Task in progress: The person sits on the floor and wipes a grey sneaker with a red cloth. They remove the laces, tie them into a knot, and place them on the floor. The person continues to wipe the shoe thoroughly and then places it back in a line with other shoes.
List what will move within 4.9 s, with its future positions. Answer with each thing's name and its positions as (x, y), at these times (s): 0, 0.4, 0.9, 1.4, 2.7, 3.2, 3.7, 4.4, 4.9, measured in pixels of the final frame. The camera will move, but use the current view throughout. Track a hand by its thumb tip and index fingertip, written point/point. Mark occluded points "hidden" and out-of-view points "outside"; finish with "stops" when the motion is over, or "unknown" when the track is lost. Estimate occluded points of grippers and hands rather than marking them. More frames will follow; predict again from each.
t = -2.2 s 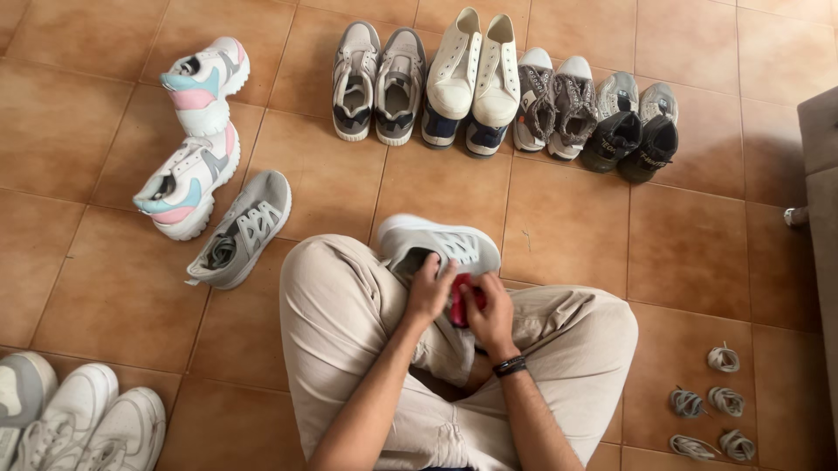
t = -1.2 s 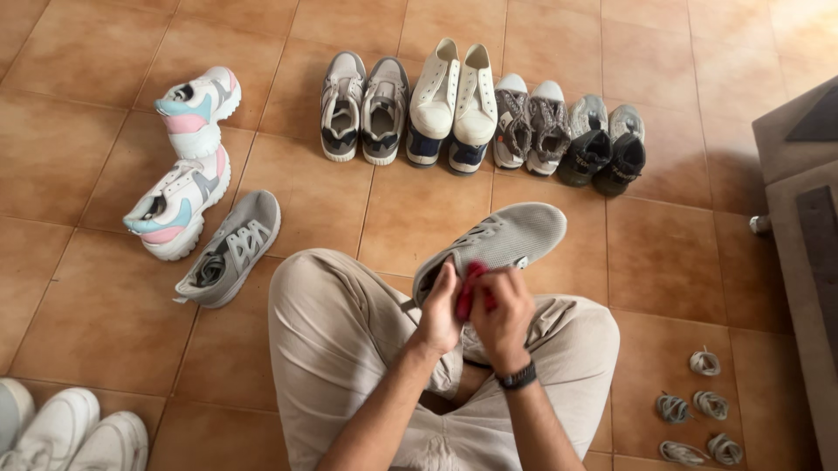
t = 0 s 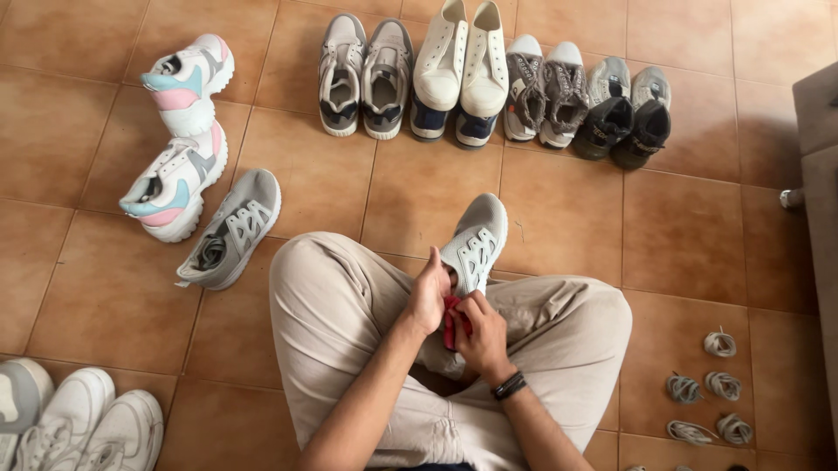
grey knit sneaker: (473, 249) (466, 247) (454, 242) (460, 242) (449, 246) (459, 265) (443, 277) (469, 283) (477, 282)
red cloth: (454, 322) (446, 309) (455, 314) (448, 311) (459, 307) (465, 331) (466, 302) (488, 259) (501, 255)
left hand: (428, 249)/(465, 249) (425, 247)/(465, 250) (450, 263)/(449, 275) (445, 261)/(462, 255) (449, 268)/(443, 253) (453, 257)/(451, 266) (441, 272)/(459, 285) (466, 314)/(477, 305) (471, 314)/(470, 307)
right hand: (457, 308)/(459, 305) (454, 297)/(454, 298) (461, 301)/(465, 301) (452, 297)/(457, 298) (465, 300)/(466, 300) (469, 318)/(474, 317) (463, 292)/(470, 286) (491, 255)/(492, 252) (506, 247)/(511, 250)

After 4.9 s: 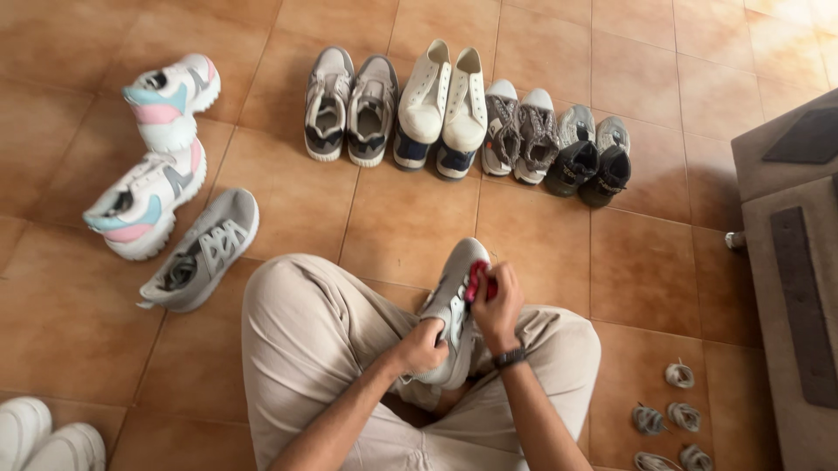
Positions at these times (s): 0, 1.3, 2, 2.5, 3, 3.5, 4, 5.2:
grey knit sneaker: (452, 309) (460, 305) (428, 309) (427, 308) (429, 311) (429, 314) (430, 312) (449, 316)
red cloth: (478, 283) (497, 312) (439, 321) (434, 327) (446, 327) (458, 322) (462, 315) (492, 307)
left hand: (444, 340)/(443, 333) (463, 336)/(465, 336) (460, 349)/(461, 345) (461, 363)/(456, 345) (440, 359)/(444, 346) (443, 359)/(448, 342) (445, 359)/(446, 347) (443, 313)/(467, 310)
right hand: (482, 275)/(487, 278) (501, 301)/(507, 301) (454, 314)/(454, 311) (447, 319)/(450, 318) (457, 321)/(458, 321) (471, 317)/(469, 316) (466, 312)/(463, 309) (501, 299)/(502, 301)

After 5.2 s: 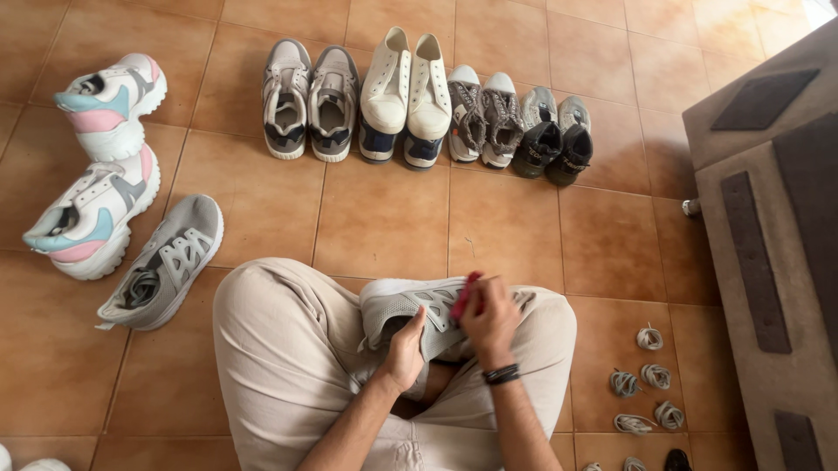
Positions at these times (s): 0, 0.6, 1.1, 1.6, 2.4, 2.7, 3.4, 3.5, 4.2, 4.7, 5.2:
grey knit sneaker: (426, 309) (426, 314) (423, 316) (429, 310) (408, 239) (391, 226) (386, 184) (377, 171) (285, 79) (266, 56) (258, 49)
red cloth: (465, 297) (465, 325) (474, 320) (496, 306) (458, 274) (459, 265) stops
left hand: (420, 307)/(444, 301) (441, 299)/(467, 300) (437, 304)/(462, 301) (460, 314)/(469, 317) (393, 252)/(403, 240) (374, 249)/(384, 233) (317, 197)/(331, 199) (295, 163)/(303, 158) (263, 89)/(284, 104) (237, 77)/(246, 88) (252, 85)/(238, 68)
right hand: (475, 286)/(476, 289) (480, 314)/(481, 315) (487, 312)/(487, 314) (511, 299)/(514, 299) (461, 265)/(464, 255) (432, 273)/(435, 243) (399, 222)/(401, 201) (396, 205)/(395, 185) (276, 151)/(309, 90) (265, 124)/(291, 72) (262, 104)/(285, 61)

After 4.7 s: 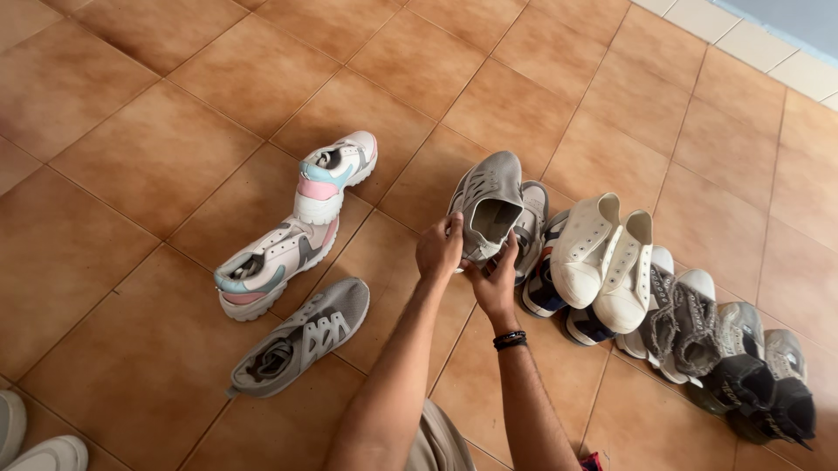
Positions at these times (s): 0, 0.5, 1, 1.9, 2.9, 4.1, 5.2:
grey knit sneaker: (491, 205) (490, 203) (493, 207) (498, 203) (535, 220) (530, 222) (548, 215)
grey knit sneaker: (302, 338) (302, 338) (302, 338) (302, 338) (302, 338) (302, 338) (322, 320)
left hand: (458, 215)/(455, 219) (472, 231)/(462, 207) (459, 227)/(464, 221) (460, 233)/(430, 207) (498, 272)/(498, 228) (497, 252)/(493, 237) (285, 383)/(263, 349)
right hand: (462, 263)/(508, 228) (470, 247)/(509, 219) (475, 242)/(523, 225) (520, 211)/(543, 190) (503, 275)/(532, 236) (521, 279)/(536, 243) (567, 463)/(571, 440)

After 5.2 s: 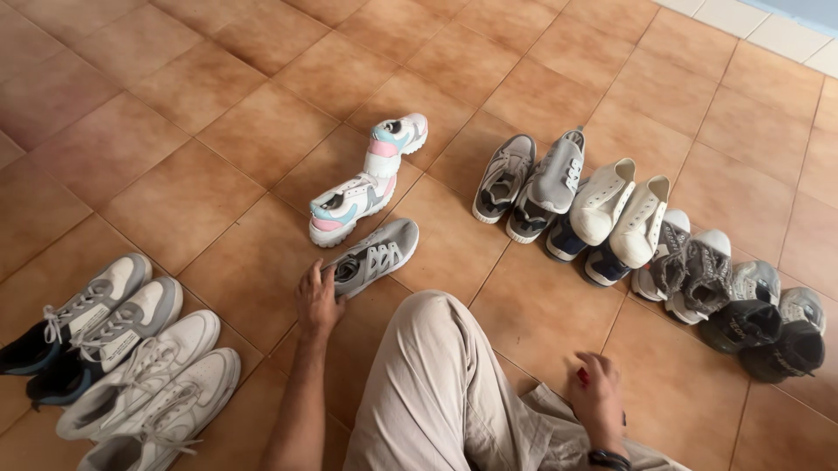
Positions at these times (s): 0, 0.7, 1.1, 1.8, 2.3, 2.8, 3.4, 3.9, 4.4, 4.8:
grey knit sneaker: (373, 258) (495, 309) (533, 338) (554, 349) (555, 346) (563, 349) stops
red cloth: (581, 377) (597, 396) (617, 400) stops
grey shoelace: (346, 270) (346, 270) (346, 270) (346, 270) (346, 270) (561, 299) (568, 381) (595, 386) (589, 381) (610, 391)
left hand: (345, 296)/(331, 265) (450, 270)/(459, 274) (515, 290)/(532, 294) (553, 327)/(570, 308) (546, 324)/(554, 306) (568, 302)/(571, 296) (573, 379)/(577, 363) (578, 379)/(574, 374) (555, 345)/(554, 358) (549, 335)/(546, 351)
right hand: (575, 374)/(579, 353) (584, 411)/(598, 387) (575, 387)/(586, 365) (544, 383)/(552, 357) (544, 383)/(546, 364) (548, 382)/(550, 371) (559, 391)/(566, 375) (612, 393)/(604, 387) (640, 407)/(638, 401) (691, 424)/(676, 415)

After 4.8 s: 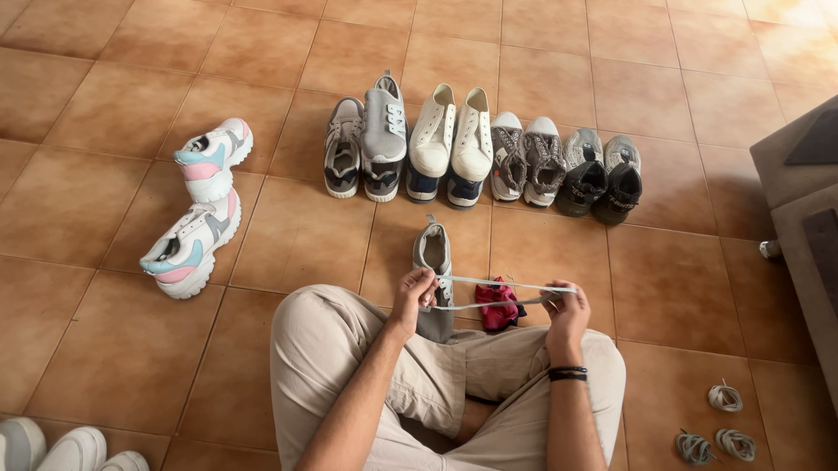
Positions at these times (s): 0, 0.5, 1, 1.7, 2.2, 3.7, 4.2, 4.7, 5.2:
grey shoelace: (498, 292) (497, 292) (499, 280) (521, 290) (467, 323) (468, 329) (472, 307) (492, 312) (507, 310)
left hand: (430, 271)/(434, 285) (417, 267)/(419, 282) (466, 301)/(466, 307) (436, 300)/(435, 310) (463, 328)/(462, 332) (470, 331)/(480, 340) (456, 320)/(464, 312) (468, 342)/(471, 302) (426, 327)/(434, 298)
right hand: (570, 285)/(558, 284) (605, 284)/(601, 276) (468, 299)/(462, 298) (602, 285)/(598, 291) (479, 323)/(478, 308) (491, 319)/(483, 311) (482, 325)/(470, 326) (488, 323)/(473, 318) (551, 304)/(536, 302)

